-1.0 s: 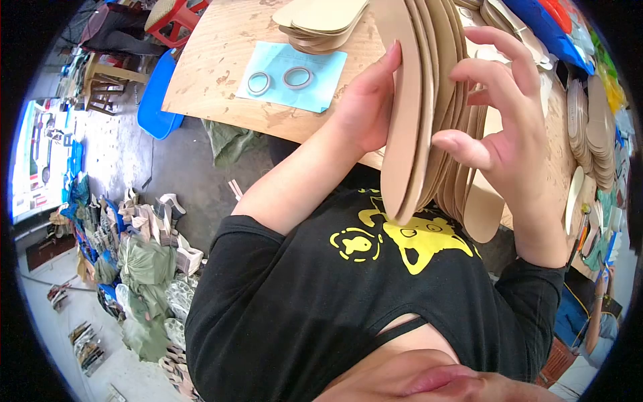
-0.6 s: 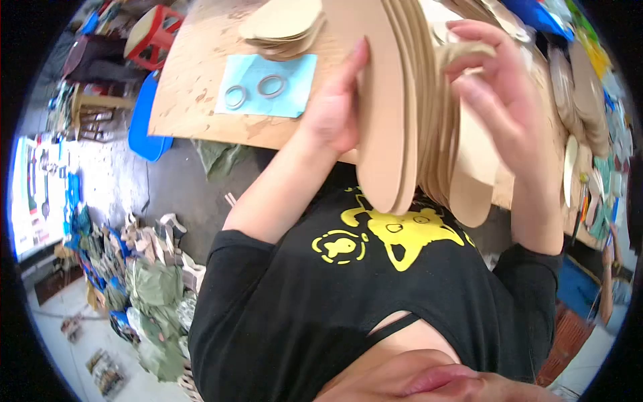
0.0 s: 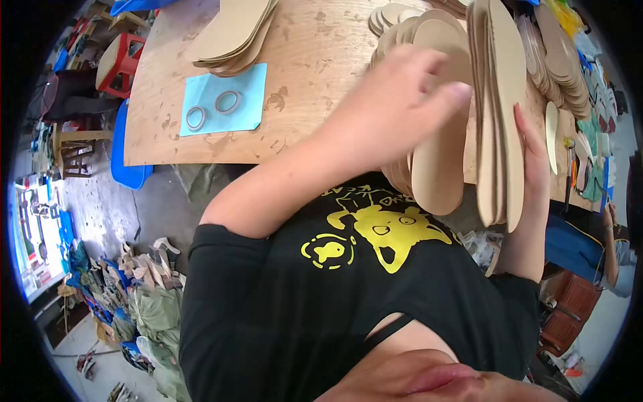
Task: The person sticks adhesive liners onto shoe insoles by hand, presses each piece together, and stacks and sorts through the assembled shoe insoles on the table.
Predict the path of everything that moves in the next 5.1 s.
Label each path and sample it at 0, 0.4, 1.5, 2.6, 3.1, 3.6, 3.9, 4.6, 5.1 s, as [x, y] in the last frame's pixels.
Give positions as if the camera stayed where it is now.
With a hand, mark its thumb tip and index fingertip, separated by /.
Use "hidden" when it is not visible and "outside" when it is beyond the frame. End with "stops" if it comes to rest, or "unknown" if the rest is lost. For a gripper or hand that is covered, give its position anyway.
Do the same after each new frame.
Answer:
small stack of tan insoles: [497, 111] [470, 115] hidden hidden hidden hidden hidden hidden hidden
large stack of tan insoles: [427, 131] [404, 90] [437, 116] [434, 120] stops
left hand: [453, 96]/[436, 65] [414, 121]/[410, 84] [407, 90]/[393, 67] [390, 102]/[397, 83] [391, 102]/[412, 88] [399, 98]/[414, 92] [401, 100]/[413, 90] [412, 105]/[423, 85] [428, 107]/[435, 95]
right hand: [516, 107]/[489, 96] [482, 113]/[460, 112] [473, 140]/[471, 120] [478, 145]/[474, 131] stops

